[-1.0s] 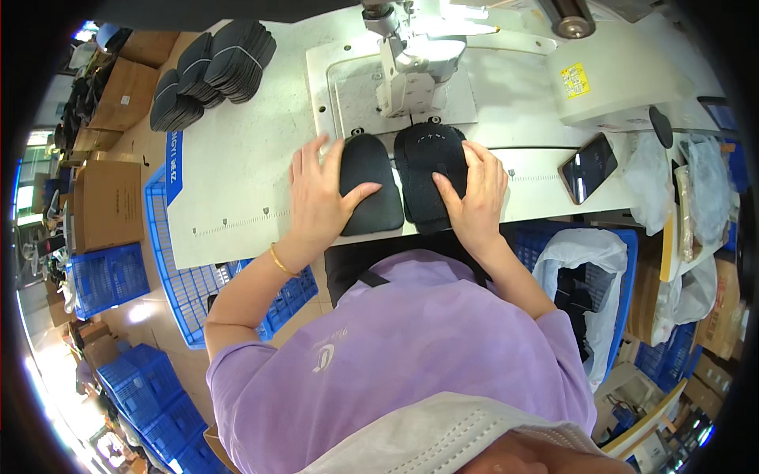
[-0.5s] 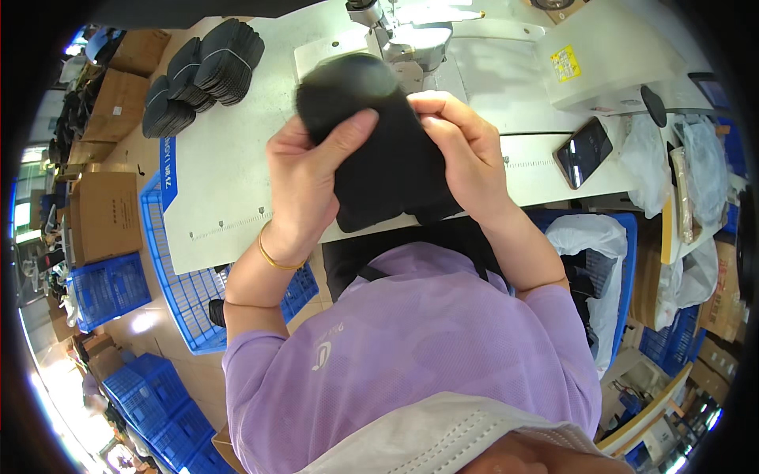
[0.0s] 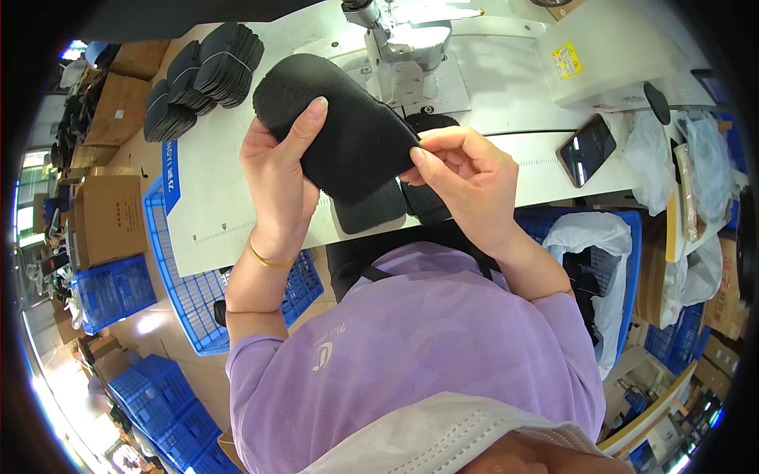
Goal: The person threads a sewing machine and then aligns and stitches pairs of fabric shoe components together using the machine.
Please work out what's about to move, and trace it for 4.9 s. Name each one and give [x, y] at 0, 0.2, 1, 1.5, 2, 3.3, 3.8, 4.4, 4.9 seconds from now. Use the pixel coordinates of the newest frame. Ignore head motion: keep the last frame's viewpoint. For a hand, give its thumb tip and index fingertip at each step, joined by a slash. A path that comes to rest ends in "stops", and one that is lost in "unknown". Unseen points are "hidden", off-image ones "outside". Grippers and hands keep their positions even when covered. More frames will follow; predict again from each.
black fabric shoe tongue pieces: [336, 128] [337, 116] [352, 67] [363, 70] [340, 44] [341, 76] [341, 71] [293, 42] [343, 53]
left hand: [315, 107]/[307, 88] [319, 88]/[312, 70] [331, 26]/[324, 13] [349, 91]/[370, 66] [346, 69]/[364, 40] [359, 138]/[377, 113] [368, 119]/[389, 96] [360, 70]/[374, 47] [356, 52]/[356, 28]
right hand: [416, 156]/[416, 149] [421, 137]/[417, 129] [408, 80]/[392, 92] [406, 73]/[390, 91] [395, 79]/[374, 88] [397, 126]/[383, 140] [406, 108]/[396, 123] [402, 71]/[386, 83] [394, 95]/[379, 105]

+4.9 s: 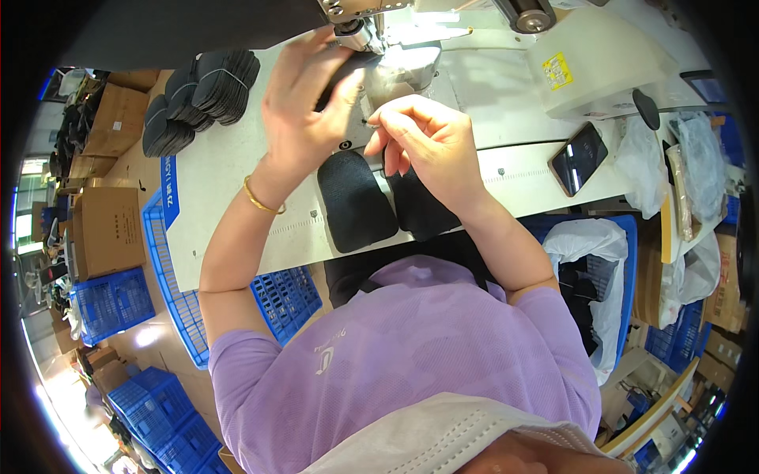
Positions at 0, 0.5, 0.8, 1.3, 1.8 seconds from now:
black fabric shoe tongue pieces: [336, 73] [337, 77] [334, 71] [337, 78] [353, 92]
left hand: [349, 73]/[348, 49] [335, 100]/[366, 75] [346, 115]/[372, 81] [373, 144]/[391, 102] [373, 117]/[368, 87]
right hand: [386, 115]/[372, 125] [368, 116]/[361, 129] [366, 120]/[361, 135] [396, 116]/[370, 113] [392, 104]/[368, 98]

